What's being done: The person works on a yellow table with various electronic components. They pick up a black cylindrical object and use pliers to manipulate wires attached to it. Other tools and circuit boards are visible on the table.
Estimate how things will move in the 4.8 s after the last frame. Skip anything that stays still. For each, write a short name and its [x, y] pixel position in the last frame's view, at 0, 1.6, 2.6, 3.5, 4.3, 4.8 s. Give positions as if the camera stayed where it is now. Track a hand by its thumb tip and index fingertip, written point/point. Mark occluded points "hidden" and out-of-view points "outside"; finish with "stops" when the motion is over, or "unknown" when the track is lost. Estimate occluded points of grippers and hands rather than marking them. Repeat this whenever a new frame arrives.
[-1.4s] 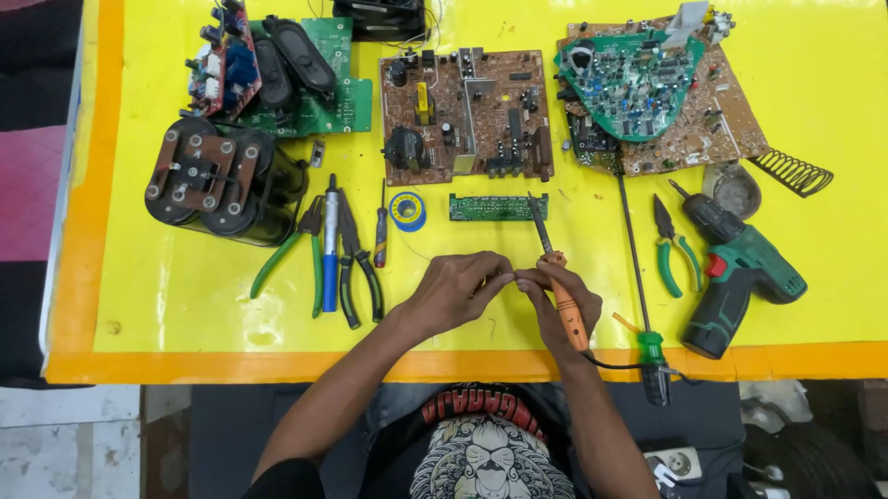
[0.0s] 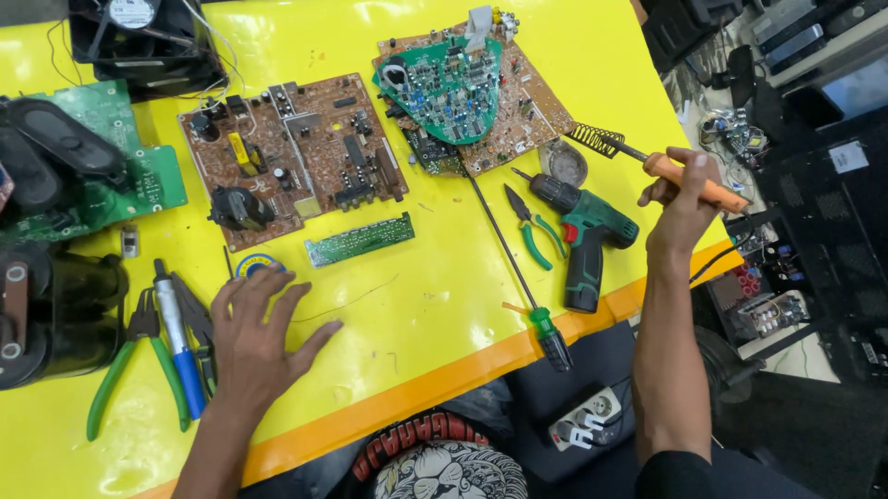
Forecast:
orange soldering iron: [673, 171] hidden [618, 162] stops
blue solder wire spool: [258, 270] [26, 428] [50, 412] stops
narrow green circuit board with black connectors: [361, 240] [361, 240] [350, 249] [342, 261] [372, 240] [357, 214]
left hand: [338, 318]/[305, 290] [9, 458]/outside [291, 337]/[266, 310] [319, 286]/[311, 255] [302, 282]/[299, 262] [317, 282]/[315, 266]
right hand: [699, 154]/[672, 153] [632, 262]/[624, 249] [386, 254]/[371, 231] [385, 263]/[379, 202] [409, 244]/[412, 215] [387, 230]/[400, 205]

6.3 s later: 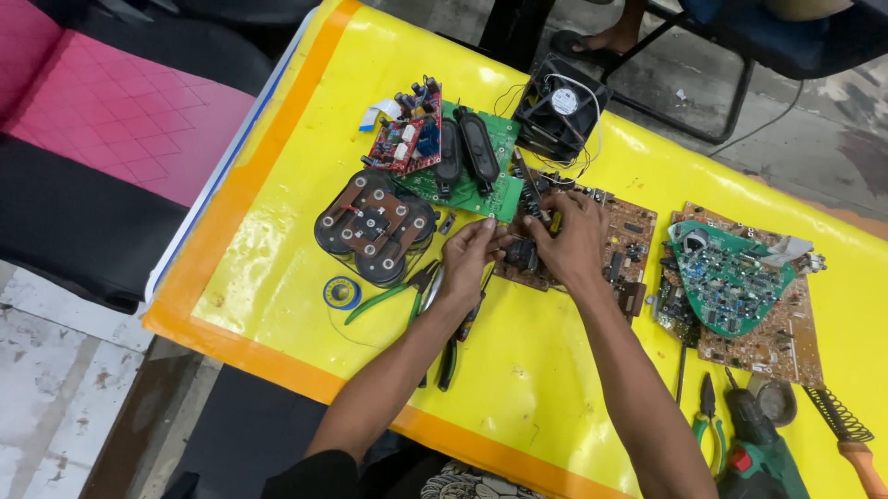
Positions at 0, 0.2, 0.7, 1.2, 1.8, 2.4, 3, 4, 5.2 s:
black cylindrical capacitor bank: [373, 227] [373, 227] [373, 227] [373, 227] [373, 227] [373, 227] [373, 227] [382, 227] [350, 260]
left hand: [494, 221]/[499, 223] [487, 214]/[495, 220] [489, 212]/[491, 220] [488, 217]/[492, 224] [494, 243]/[495, 243] [527, 337]/[524, 322] [526, 328]/[523, 314] [421, 284]/[327, 209] [337, 307]/[278, 244]
right hand: [529, 219]/[544, 209] [539, 213]/[540, 208] [564, 203]/[560, 193] [528, 208]/[520, 196] [639, 314]/[633, 302] [696, 331]/[743, 297] [694, 315]/[738, 307] [684, 326]/[731, 299] [392, 306]/[430, 232]

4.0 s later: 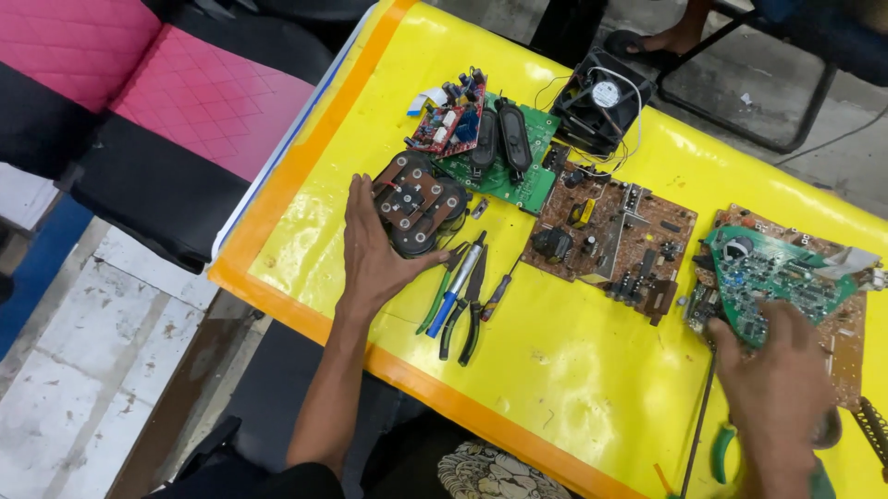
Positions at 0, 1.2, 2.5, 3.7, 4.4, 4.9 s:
black cylindrical capacitor bank: [418, 204] [385, 228] [603, 366] stops
red circuit board: [451, 116] [451, 116] [451, 116] [476, 99] [478, 113] [478, 113]
left hand: [447, 256]/[368, 178] [367, 261]/[323, 202] [466, 167]/[454, 147] [515, 105]/[490, 93] [552, 205]/[541, 161] [594, 410]/[610, 311]
right hand: [711, 324]/[767, 301] [417, 268]/[458, 204] [634, 383]/[669, 356] [634, 384]/[662, 351] [634, 387]/[659, 346] [636, 390]/[670, 343]

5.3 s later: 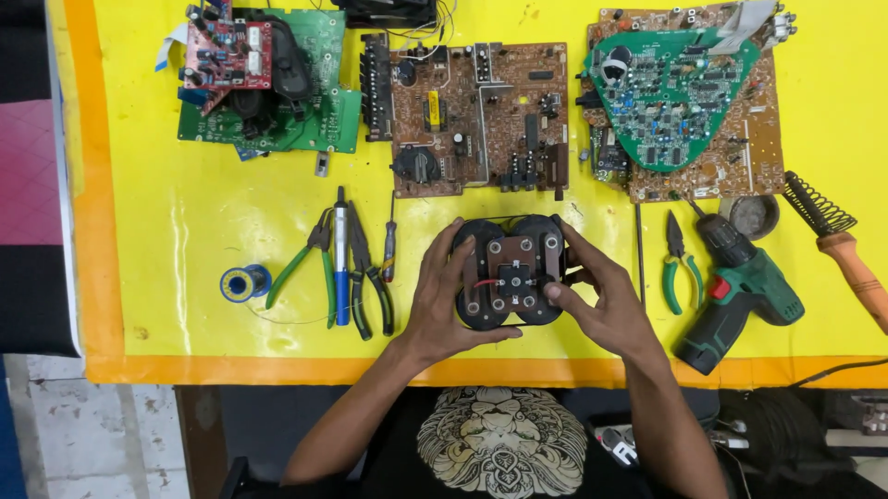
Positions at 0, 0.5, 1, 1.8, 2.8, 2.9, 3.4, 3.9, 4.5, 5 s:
green and yellow long-nose pliers: [679, 261] [679, 261] [679, 261] [679, 261] [705, 264] [711, 258] [692, 259] [712, 249] [698, 310] [613, 307]
small screwdriver with red-tipped handle: [390, 241] [390, 241] [390, 241] [390, 241] [390, 241] [390, 241] [390, 241] [395, 242] [417, 287] [431, 305]
left hand: [520, 331]/[474, 237] [518, 334]/[458, 263] [516, 330]/[462, 275] [511, 345]/[470, 294] [340, 305]/[329, 293] [343, 305]/[329, 293] [369, 287]/[348, 275] [386, 266]/[376, 263] [416, 301]/[411, 284] [435, 313]/[422, 298]
right hand: [552, 287]/[565, 225] [606, 314]/[582, 313] [574, 311]/[565, 309] [649, 333]/[680, 311] [700, 271]/[744, 262] [703, 266]/[769, 267] [684, 257]/[730, 242] [693, 245]/[768, 239] [705, 329]/[734, 277] [581, 301]/[630, 273]

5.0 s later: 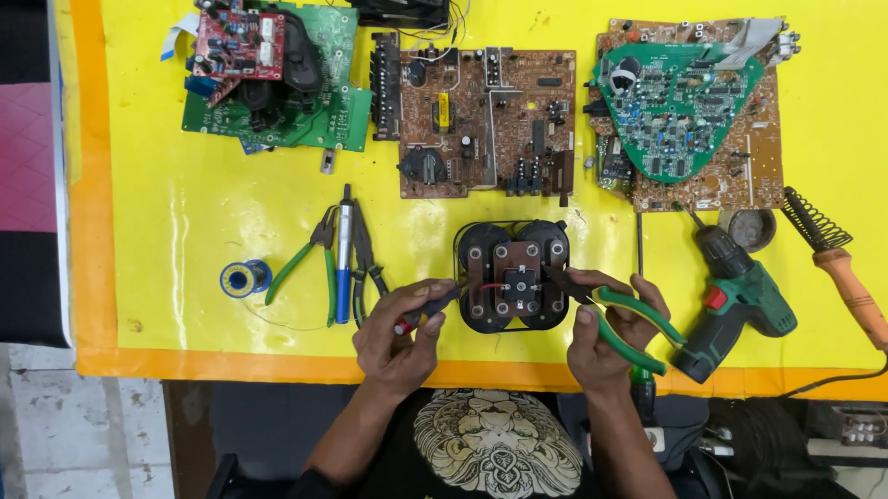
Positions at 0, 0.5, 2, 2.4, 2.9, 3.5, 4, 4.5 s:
green and yellow long-nose pliers: [613, 312] [611, 295] stops
small screwdriver with red-tipped handle: [433, 305] [450, 288] stops
left hand: [438, 312]/[425, 297] [454, 288]/[448, 273] [470, 286]/[461, 276] [470, 288]/[461, 278] [469, 286]/[457, 276] stops
right hand: [581, 305]/[631, 279] [584, 287]/[605, 268] [589, 266]/[598, 261] stops

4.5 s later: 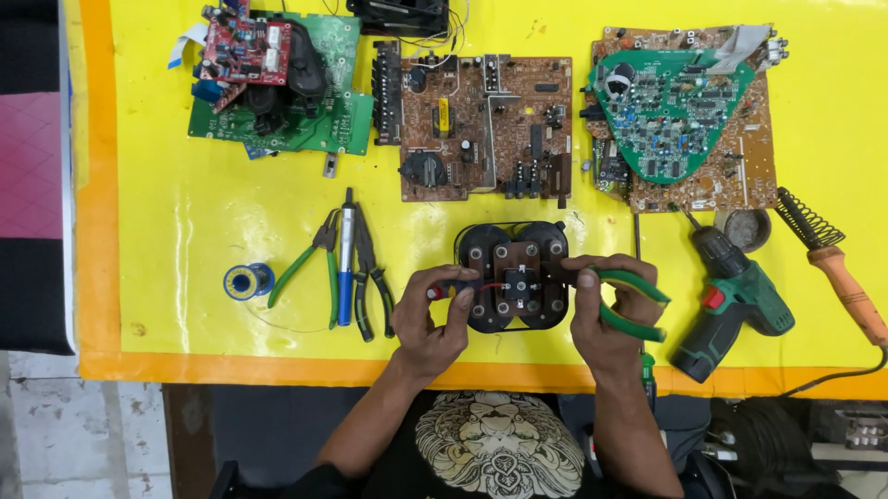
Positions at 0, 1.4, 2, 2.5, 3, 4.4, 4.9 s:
green and yellow long-nose pliers: [608, 288] [609, 257] [602, 282] [604, 276] [608, 265] [601, 298] [610, 301]
small screwdriver with red-tipped handle: [455, 287] [464, 264] [470, 283] [463, 284] [462, 284] [456, 292] [453, 299]
left hand: [465, 286]/[457, 272] [473, 277]/[475, 252] [481, 288]/[485, 267] [471, 290]/[472, 271] [469, 290]/[470, 270] [470, 293]/[460, 278] [467, 297]/[452, 285]
right hand: [589, 269]/[595, 266] [569, 260]/[560, 257] [552, 277]/[555, 267] [557, 266]/[557, 258] [564, 262]/[560, 255] [567, 278]/[567, 274] [583, 284]/[586, 279]

